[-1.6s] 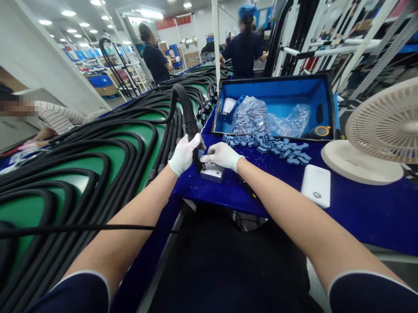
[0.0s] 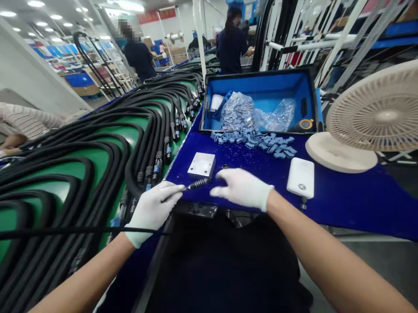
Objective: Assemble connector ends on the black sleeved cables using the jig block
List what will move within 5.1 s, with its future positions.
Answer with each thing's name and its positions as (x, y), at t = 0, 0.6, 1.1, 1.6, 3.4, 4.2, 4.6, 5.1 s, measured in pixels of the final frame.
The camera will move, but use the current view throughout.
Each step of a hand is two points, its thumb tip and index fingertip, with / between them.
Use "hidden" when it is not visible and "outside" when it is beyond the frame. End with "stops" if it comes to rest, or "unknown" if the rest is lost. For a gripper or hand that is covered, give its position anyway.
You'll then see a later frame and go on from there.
black sleeved cable: (131, 170) (132, 154) (134, 157) (137, 157) (137, 79) (158, 78) (160, 79) (153, 95)
yellow-handled pliers: hidden (211, 175) (216, 181) (217, 174) (248, 181) stops
small blue plastic clip: hidden hidden hidden hidden hidden (198, 156) (190, 151) (156, 182)
left hand: (180, 193)/(187, 188) (197, 168)/(199, 162) (205, 160)/(211, 157) (214, 157)/(214, 152) (186, 133)/(184, 131) (193, 135)/(192, 132) (195, 135)/(194, 132) unknown
right hand: (214, 198)/(217, 191) (218, 190)/(202, 187) (223, 189)/(218, 185) (225, 183)/(221, 184) (246, 147)/(248, 144) (199, 160)/(197, 159) (188, 160)/(197, 162) (196, 162)/(195, 163)

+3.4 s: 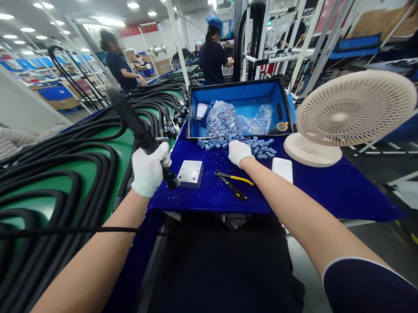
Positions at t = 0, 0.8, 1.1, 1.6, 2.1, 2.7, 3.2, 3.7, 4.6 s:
black sleeved cable: (118, 100) (139, 97) (141, 97) (134, 114) (120, 148) (120, 148) (120, 148) (120, 148) hidden
black sleeved cable: hidden hidden hidden hidden (76, 197) (106, 191) (112, 174) (115, 169) (120, 163)
yellow-handled pliers: (233, 183) (233, 183) (233, 183) (233, 183) (233, 183) (233, 183) (216, 183) (193, 186) (203, 184)
small blue plastic clip: hidden (183, 165) (176, 161) (143, 195) (109, 231) hidden hidden hidden hidden
left hand: (169, 146)/(168, 143) (177, 146)/(177, 143) (179, 146)/(178, 143) unknown
right hand: (230, 152)/(232, 149) (186, 169)/(184, 169) (175, 170)/(184, 171) (183, 171)/(183, 172) (166, 187)/(164, 184) (179, 237)/(172, 231) (224, 190)/(223, 192) (197, 199)/(183, 195) (212, 190)/(209, 188)

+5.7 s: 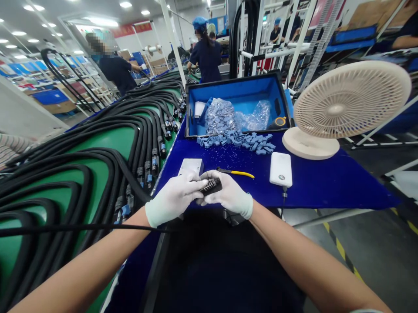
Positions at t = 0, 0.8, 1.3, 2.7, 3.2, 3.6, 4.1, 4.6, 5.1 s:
black sleeved cable: (129, 177) (128, 157) (120, 104) (116, 128) (135, 140) (135, 140) (135, 140) hidden hidden
black sleeved cable: hidden hidden hidden hidden (99, 217) (40, 166) (115, 175) (113, 161) (117, 162)
yellow-handled pliers: (234, 174) (234, 174) (234, 174) (234, 174) (234, 174) (234, 174) (225, 175) (202, 173) (195, 173)
small blue plastic clip: hidden hidden (248, 145) (139, 183) (118, 210) hidden hidden hidden hidden
left hand: (201, 191)/(209, 188) (158, 170)/(162, 169) (171, 137)/(169, 133) (137, 160)/(139, 165) (97, 260)/(91, 256) (73, 192)/(85, 188) (171, 185)/(173, 179) (182, 165)/(185, 160) (182, 160)/(187, 156)
right hand: (205, 203)/(202, 181) (231, 169)/(227, 165) (251, 147)/(250, 145) (180, 170)/(183, 168) (184, 172)/(182, 171) (141, 235)/(133, 212) (217, 188)/(226, 184) (208, 184)/(199, 185) (204, 184)/(199, 182)

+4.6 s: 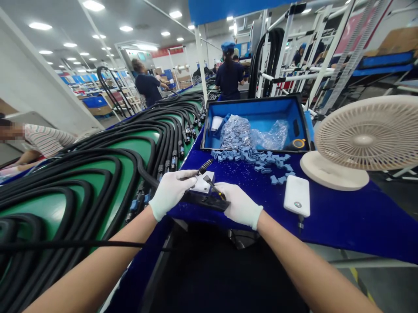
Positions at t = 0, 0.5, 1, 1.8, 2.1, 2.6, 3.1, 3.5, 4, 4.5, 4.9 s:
black sleeved cable: (140, 167) (144, 168) (151, 164) (153, 172) (150, 180) (163, 167) (144, 117) (157, 126) (167, 126) (148, 129) (137, 166)
yellow-handled pliers: (216, 189) (208, 187) (210, 186) (250, 186) stops
small blue plastic clip: hidden hidden hidden hidden hidden hidden (265, 166) (238, 173) (201, 173) (164, 175) (122, 214)
left hand: (197, 178)/(200, 172) (198, 173)/(202, 169) (205, 171)/(207, 167) (211, 195)/(219, 192) (211, 202)/(220, 197) (194, 186)/(197, 192) (187, 149)/(184, 146) (189, 152)/(187, 149) (196, 155)/(193, 154) (162, 156)/(165, 160) (115, 239)/(109, 239)
right hand: (220, 200)/(210, 199) (215, 199)/(210, 196) (210, 193)/(211, 191) (216, 205)/(217, 181) (214, 214)/(211, 182) (209, 208)/(209, 189) (265, 170)/(268, 168) (239, 175)/(236, 172) (203, 177)/(203, 178) (190, 179)/(195, 179) (196, 181)/(195, 180)

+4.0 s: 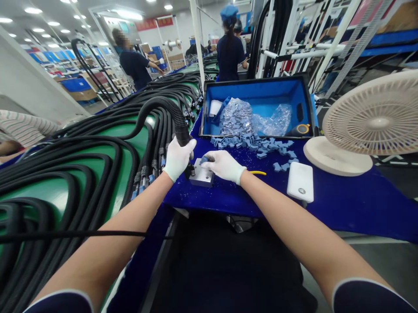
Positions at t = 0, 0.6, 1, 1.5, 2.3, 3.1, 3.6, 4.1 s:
black sleeved cable: (162, 103) (138, 110) (129, 154) (129, 154) hidden hidden hidden hidden
black sleeved cable: hidden hidden (95, 205) (21, 180) (121, 178) (133, 167) (138, 170) (142, 177)
yellow-handled pliers: (257, 173) (257, 173) (257, 173) (257, 173) (239, 179) (207, 183) (213, 184) (222, 184)
small blue plastic clip: (204, 161) (162, 164) (118, 207) (118, 207) hidden hidden hidden hidden
left hand: (196, 141)/(193, 140) (158, 142)/(161, 148) (114, 231)/(107, 231) (24, 194)/(36, 197) (177, 196)/(183, 188) (194, 180)/(196, 174) (202, 178)/(203, 172) (192, 231)/(193, 230)
right hand: (204, 165)/(204, 166) (190, 167)/(195, 168) (197, 169)/(195, 169) (162, 211)/(157, 195) (240, 193)/(247, 186) (211, 204)/(198, 199) (226, 197)/(213, 193) (230, 194)/(218, 187)

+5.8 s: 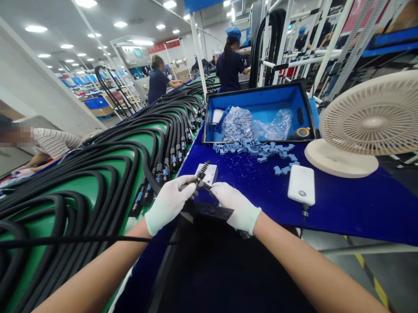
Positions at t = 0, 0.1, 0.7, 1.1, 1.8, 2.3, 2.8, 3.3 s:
black sleeved cable: (148, 172) (148, 173) (153, 171) (150, 166) (145, 179) (147, 180) (149, 119) (163, 115)
yellow-handled pliers: (208, 187) (208, 188) (215, 186) (262, 184) stops
left hand: (197, 184)/(199, 176) (202, 180)/(200, 168) (207, 173)/(208, 167) (208, 169)/(209, 160) (217, 197)/(220, 171) (217, 197)/(212, 198) (186, 151)/(183, 150) (197, 149)/(195, 147)
right hand: (212, 203)/(209, 198) (212, 202)/(211, 200) (216, 195)/(215, 195) (224, 204)/(224, 179) (222, 204)/(225, 188) (227, 198)/(233, 184) (275, 170)/(276, 168) (257, 170)/(254, 165)

